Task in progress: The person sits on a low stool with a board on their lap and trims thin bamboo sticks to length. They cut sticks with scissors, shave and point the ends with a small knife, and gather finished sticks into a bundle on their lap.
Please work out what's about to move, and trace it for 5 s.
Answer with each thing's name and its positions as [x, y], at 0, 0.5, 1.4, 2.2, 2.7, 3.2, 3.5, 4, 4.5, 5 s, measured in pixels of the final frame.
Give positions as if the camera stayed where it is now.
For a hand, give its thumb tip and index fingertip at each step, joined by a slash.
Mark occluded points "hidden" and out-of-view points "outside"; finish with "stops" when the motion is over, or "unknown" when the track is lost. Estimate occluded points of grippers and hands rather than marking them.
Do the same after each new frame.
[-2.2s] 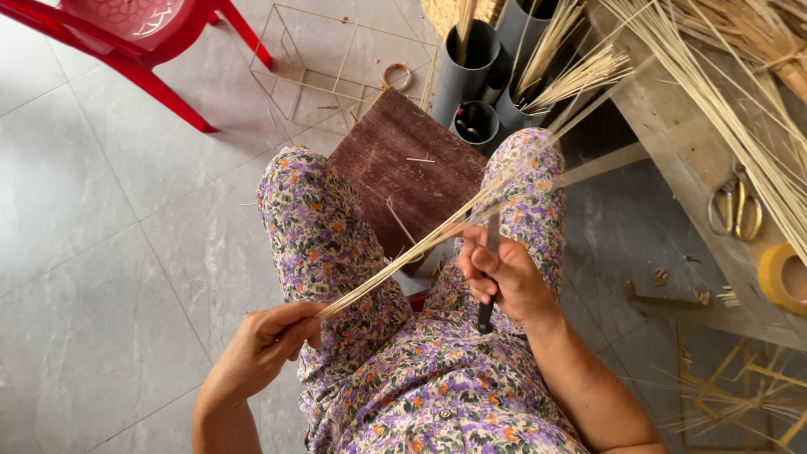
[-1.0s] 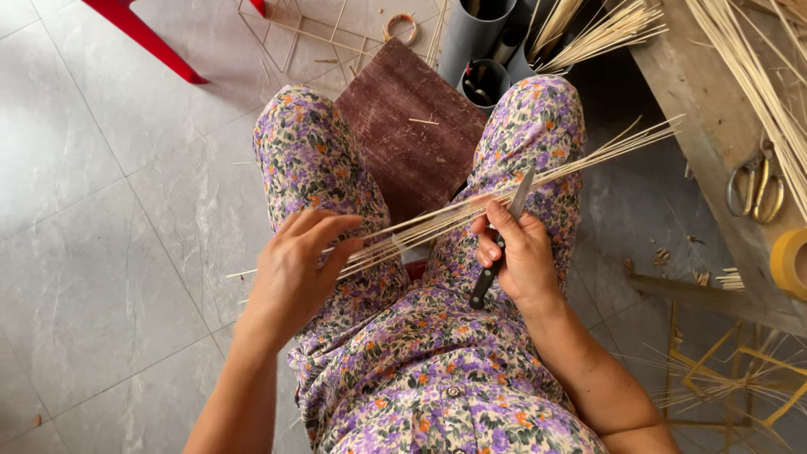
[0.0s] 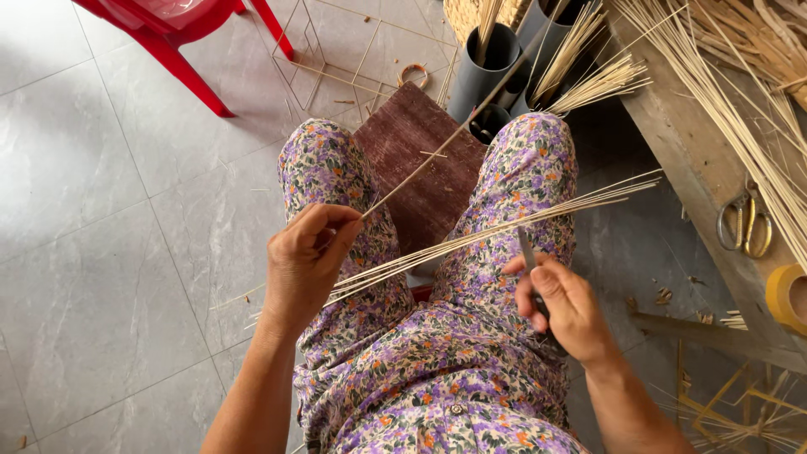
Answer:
small black-handled knife: [536, 284] [477, 285] [610, 246] [490, 292] [565, 256] [710, 238] [540, 279] [512, 269] [519, 361] [485, 289]
thin bamboo stick: [391, 194] [505, 217] [438, 253] [496, 232] [505, 231] [417, 229] [495, 218] [472, 206] [300, 75] [519, 180]
left hand: [356, 223]/[355, 220] [410, 263]/[412, 253] [332, 283]/[337, 271] [417, 258]/[415, 252] [398, 267]/[396, 262] [364, 250]/[361, 245] [402, 244]/[400, 235] [455, 233]/[474, 210] [315, 105]/[330, 86] [449, 246]/[454, 246]
right hand: [540, 270]/[506, 270] [466, 261]/[452, 226] [620, 215]/[606, 185] [476, 268]/[459, 232] [564, 227]/[548, 203] [732, 209]/[730, 183] [538, 257]/[521, 213] [516, 239]/[501, 194] [506, 343]/[471, 328] [475, 267]/[457, 218]

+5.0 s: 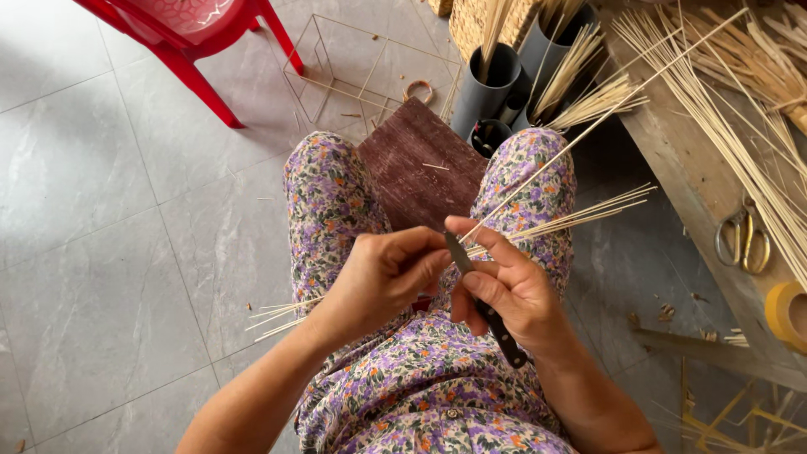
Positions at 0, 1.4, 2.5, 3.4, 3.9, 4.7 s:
small black-handled knife: [483, 298] [576, 272] [629, 310] [573, 287] [669, 272] [556, 273]
thin bamboo stick: [517, 192] [467, 265] [432, 264] [465, 279] [441, 237] [462, 256]
left hand: [447, 254]/[453, 254] [387, 305]/[398, 296] [379, 305]/[387, 302] [407, 307]/[416, 301] [393, 279]/[401, 276] [403, 286]/[414, 278]
right hand: [473, 276]/[456, 228] [577, 235]/[559, 209] [652, 260]/[632, 242] [569, 257]/[555, 235] [681, 240]/[680, 209] [554, 242]/[537, 230]

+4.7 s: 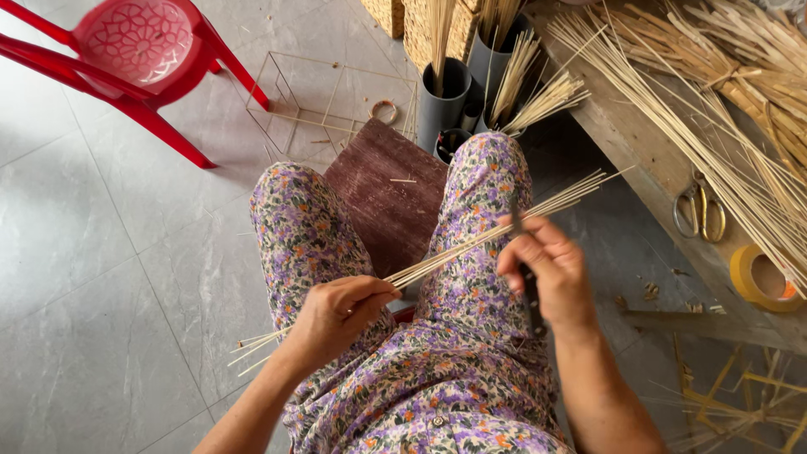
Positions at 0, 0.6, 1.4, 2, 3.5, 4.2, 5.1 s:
small black-handled knife: [526, 267] [537, 293] [559, 264] [627, 243] [541, 276] [492, 320] [531, 264]
thin bamboo stick: [435, 264] [414, 250] [441, 264] [328, 198] [368, 231] stops
thin bamboo stick: hidden hidden hidden hidden [432, 262] [395, 245] [436, 271]
left hand: [382, 300]/[392, 292] [393, 281]/[402, 274] [386, 305]/[396, 294] [296, 258]/[305, 250] [409, 276]/[407, 270] [389, 257]/[393, 250] [387, 302]/[396, 303]
right hand: [519, 238]/[502, 228] [533, 257]/[518, 226] [555, 232]/[542, 211] [638, 208]/[626, 194] [531, 245]/[514, 232] [466, 295]/[448, 278] [525, 233]/[506, 214]

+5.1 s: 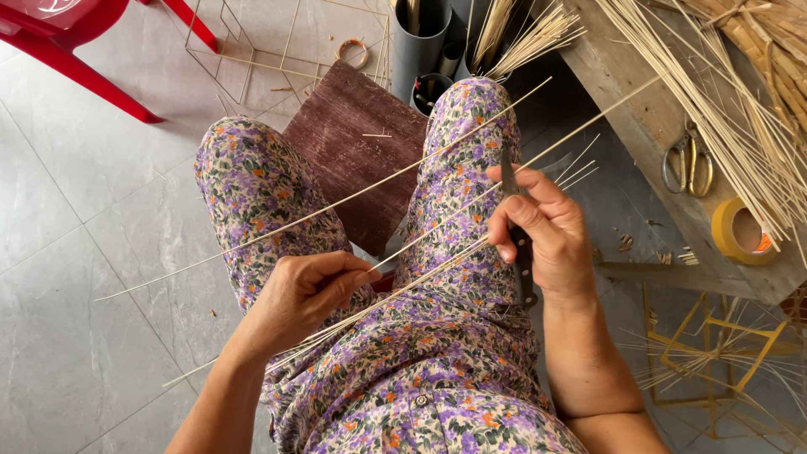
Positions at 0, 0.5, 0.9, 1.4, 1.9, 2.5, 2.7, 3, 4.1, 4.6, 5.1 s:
small black-handled knife: [518, 230] [583, 213] [504, 254] [576, 228] [536, 265] [474, 258] [497, 244] [564, 212] [528, 234] [555, 253] [533, 227]
thin bamboo stick: [416, 240] [399, 243] [411, 216] [402, 237] [427, 236] [441, 223] [429, 232] [409, 241] [404, 248] [401, 245] [434, 214]
left hand: [364, 275]/[374, 274] [342, 279]/[354, 279] [349, 266]/[363, 267] [349, 272]/[363, 275] [376, 271]/[392, 276] [411, 252]/[418, 244] [403, 257]/[410, 249] [377, 263]/[386, 256] [378, 268]/[384, 259] [385, 264]/[389, 257] [349, 262]/[358, 254]
right hand: [513, 196]/[493, 174] [593, 181]/[583, 135] [502, 233]/[506, 160] [590, 184]/[610, 142] [534, 231]/[521, 182] [459, 232]/[436, 212] [488, 213]/[466, 195] [569, 178]/[556, 164] [527, 196]/[508, 175] [556, 208]/[536, 166] [532, 191]/[516, 162]

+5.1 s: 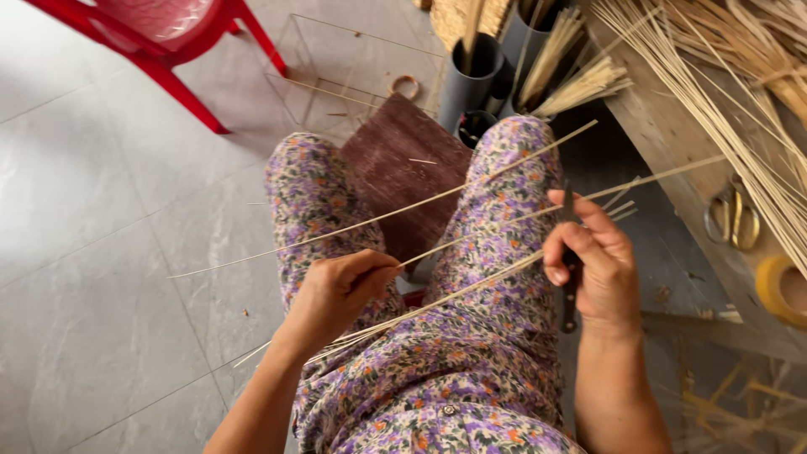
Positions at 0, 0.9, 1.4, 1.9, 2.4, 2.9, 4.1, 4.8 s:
small black-handled knife: [569, 259] [675, 245] [505, 283] [630, 244] [564, 255] [537, 263] [509, 276] [517, 272]
thin bamboo stick: [473, 236] [443, 257] [473, 247] [438, 264] [522, 217] [499, 227] [542, 199] [531, 207]
left hand: [389, 272]/[397, 266] [366, 282]/[372, 280] [422, 277]/[426, 283] [399, 282]/[406, 287] [412, 269]/[417, 272] [413, 277]/[417, 274] [420, 275]/[427, 271] [399, 280]/[405, 276]
right hand: [570, 224]/[556, 195] [700, 208]/[698, 178] [494, 260]/[478, 230] [637, 211]/[624, 178] [561, 225]/[546, 194] [533, 232]/[514, 208] [498, 248]/[477, 229] [508, 243]/[488, 220]

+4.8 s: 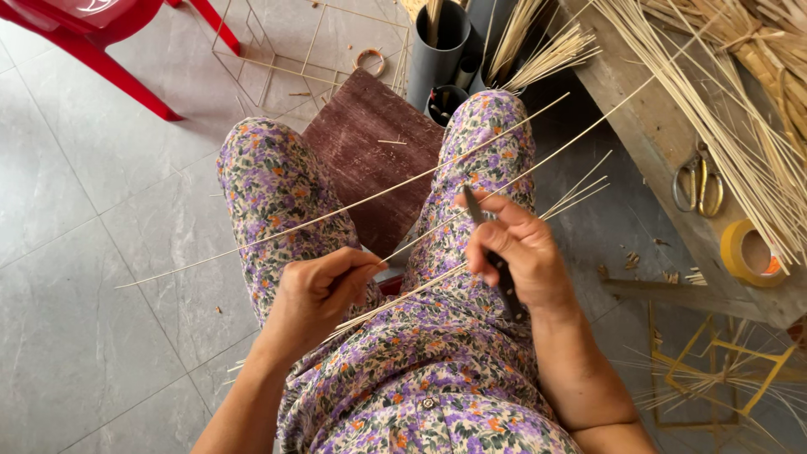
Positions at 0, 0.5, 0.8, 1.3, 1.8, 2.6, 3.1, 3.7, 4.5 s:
small black-handled knife: [493, 255] [524, 243] [541, 232] [553, 227] [575, 221] [504, 269] [519, 263] [673, 226] [659, 270]
thin bamboo stick: [504, 187] [507, 192] [506, 193] [544, 179] [548, 183] [584, 162] [547, 194] [476, 235] [452, 208]
left hand: [373, 270]/[379, 266] [361, 273]/[368, 273] [347, 272]/[355, 270] [327, 283]/[336, 280] [293, 297]/[302, 289] [470, 263]/[462, 245] [459, 258]/[458, 252] [422, 269]/[423, 269] [412, 247]/[420, 244]
right hand: [483, 226]/[461, 203] [519, 210]/[499, 180] [539, 197]/[520, 169] [558, 194]/[540, 166] [583, 185]/[568, 161] [495, 245]/[478, 219] [513, 236]/[492, 211] [703, 191]/[696, 172] [661, 225]/[656, 198]

